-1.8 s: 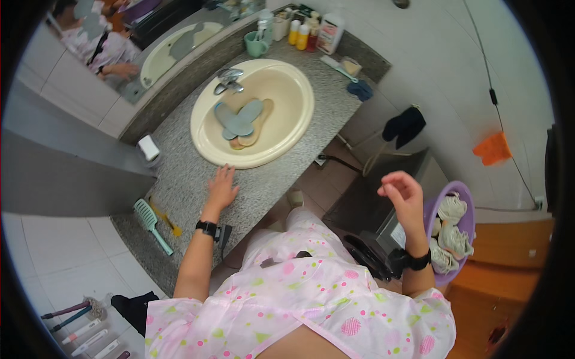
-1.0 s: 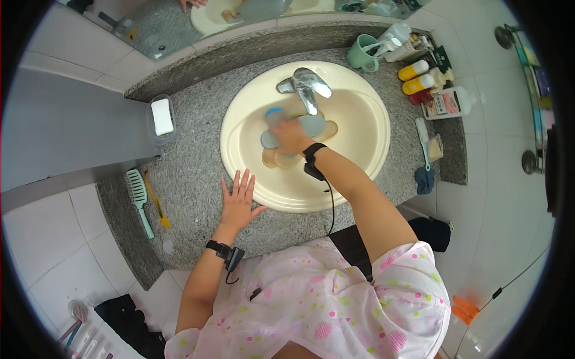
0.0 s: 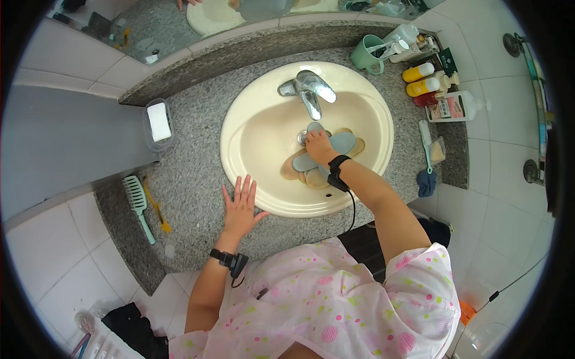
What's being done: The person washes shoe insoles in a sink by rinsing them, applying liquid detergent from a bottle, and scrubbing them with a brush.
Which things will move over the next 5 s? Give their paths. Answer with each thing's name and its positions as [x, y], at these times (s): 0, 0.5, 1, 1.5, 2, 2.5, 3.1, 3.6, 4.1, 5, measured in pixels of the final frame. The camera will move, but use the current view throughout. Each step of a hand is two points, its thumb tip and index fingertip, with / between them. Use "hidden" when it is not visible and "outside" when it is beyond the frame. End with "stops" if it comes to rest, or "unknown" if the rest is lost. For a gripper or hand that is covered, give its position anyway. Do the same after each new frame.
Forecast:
blue-grey insole: [318, 147] [318, 147] [318, 147] [318, 147] [319, 147] [307, 141] [308, 142] [310, 138] [324, 128] [313, 134]
blue-grey insole: [327, 151] [327, 151] [327, 151] [327, 151] [325, 148] [309, 144] [309, 144] [309, 144] [309, 144] [317, 139]
chrome faucet lever: [317, 84] [317, 84] [317, 84] [308, 79] stops
right hand: [311, 149]/[310, 145] [311, 147]/[311, 144] [341, 84]/[334, 89] [300, 86]/[297, 97] [323, 174]/[329, 160] [324, 179]/[324, 179] [313, 176]/[317, 175] [320, 149]/[321, 144] [328, 144]/[324, 137] [335, 124]/[340, 122]

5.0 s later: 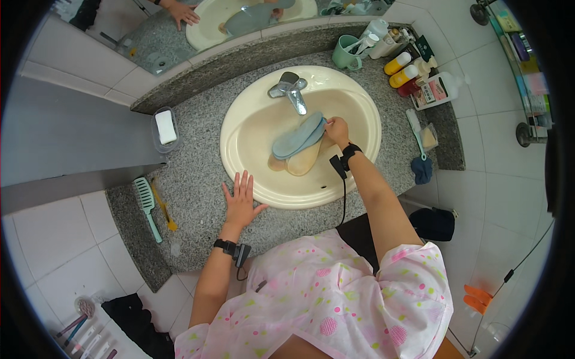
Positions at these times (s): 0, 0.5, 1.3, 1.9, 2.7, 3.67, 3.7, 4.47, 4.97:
tan insole: [279, 162] [286, 153] stops
right hand: [324, 124]/[329, 123] [324, 133]/[328, 130] [328, 148]/[326, 134] [328, 149]/[328, 139] [331, 156]/[325, 142] [328, 156]/[324, 141] stops

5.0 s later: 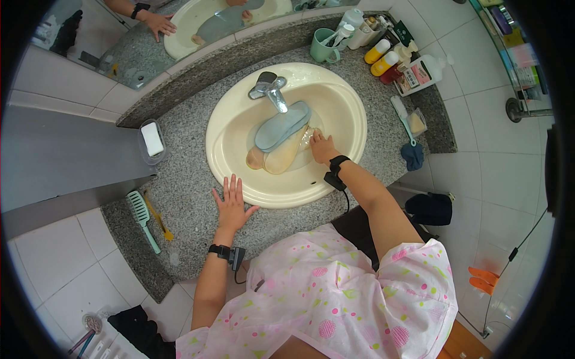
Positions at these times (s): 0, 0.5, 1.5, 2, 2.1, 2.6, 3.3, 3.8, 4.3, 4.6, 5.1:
right hand: [317, 153]/[313, 137] [317, 153]/[313, 137] [316, 153]/[312, 138] [312, 165]/[310, 162] [312, 166]/[312, 165] [314, 169]/[311, 162] [317, 150]/[314, 143] [268, 70]/[276, 66] [264, 87]/[270, 83] [279, 86]/[275, 76] [285, 70]/[284, 60]

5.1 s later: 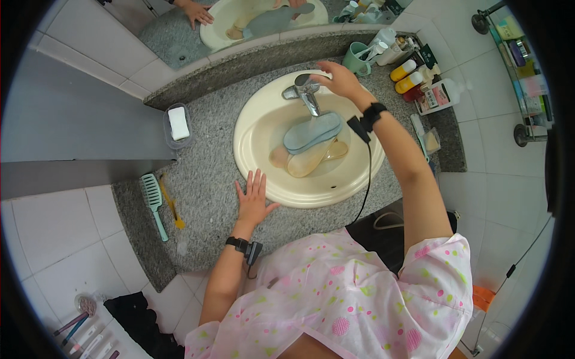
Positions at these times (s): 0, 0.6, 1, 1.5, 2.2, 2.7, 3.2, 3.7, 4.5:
right hand: [320, 76]/[320, 66] [327, 90]/[321, 86] [320, 129]/[309, 120] [325, 159]/[316, 144] [323, 176]/[311, 163] [326, 166]/[317, 157] [341, 160]/[330, 141] [340, 161]/[328, 142] [324, 160]/[311, 138]

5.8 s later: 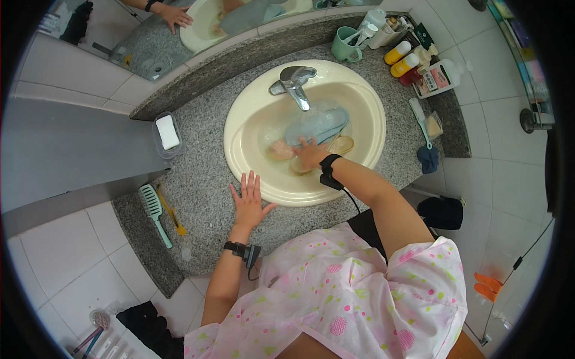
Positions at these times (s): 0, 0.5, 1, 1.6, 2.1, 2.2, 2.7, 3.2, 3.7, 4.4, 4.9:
right hand: [300, 167]/[294, 147] [319, 145]/[310, 128] [319, 95]/[305, 71] [336, 142]/[335, 134] [339, 160]/[340, 145] [342, 169]/[343, 155] [372, 289]/[375, 287] [373, 345]/[373, 348] [362, 357]/[361, 358] [361, 348]/[360, 350] [341, 307]/[345, 302]

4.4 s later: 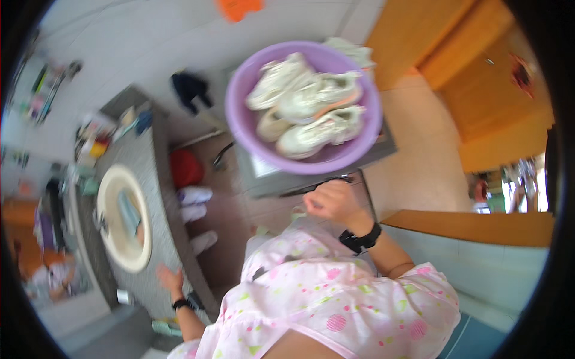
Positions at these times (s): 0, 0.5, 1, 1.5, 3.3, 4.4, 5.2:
white detergent bottle with purple neck: hidden hidden hidden hidden [177, 190] [159, 236] [154, 209]
translucent bottle cap: hidden hidden hidden hidden [146, 181] [145, 270] [150, 282]
left hand: [182, 270]/[161, 261] [202, 284]/[173, 278] [203, 292]/[173, 284] [201, 299]/[171, 288] [193, 276]/[170, 276] [148, 272]/[141, 271] [152, 278]/[145, 282]
right hand: [309, 200]/[315, 202] [240, 222]/[238, 215] [211, 218]/[210, 214] [214, 201]/[214, 194] [188, 190]/[188, 182] [167, 236]/[159, 229] [156, 203]/[149, 197]

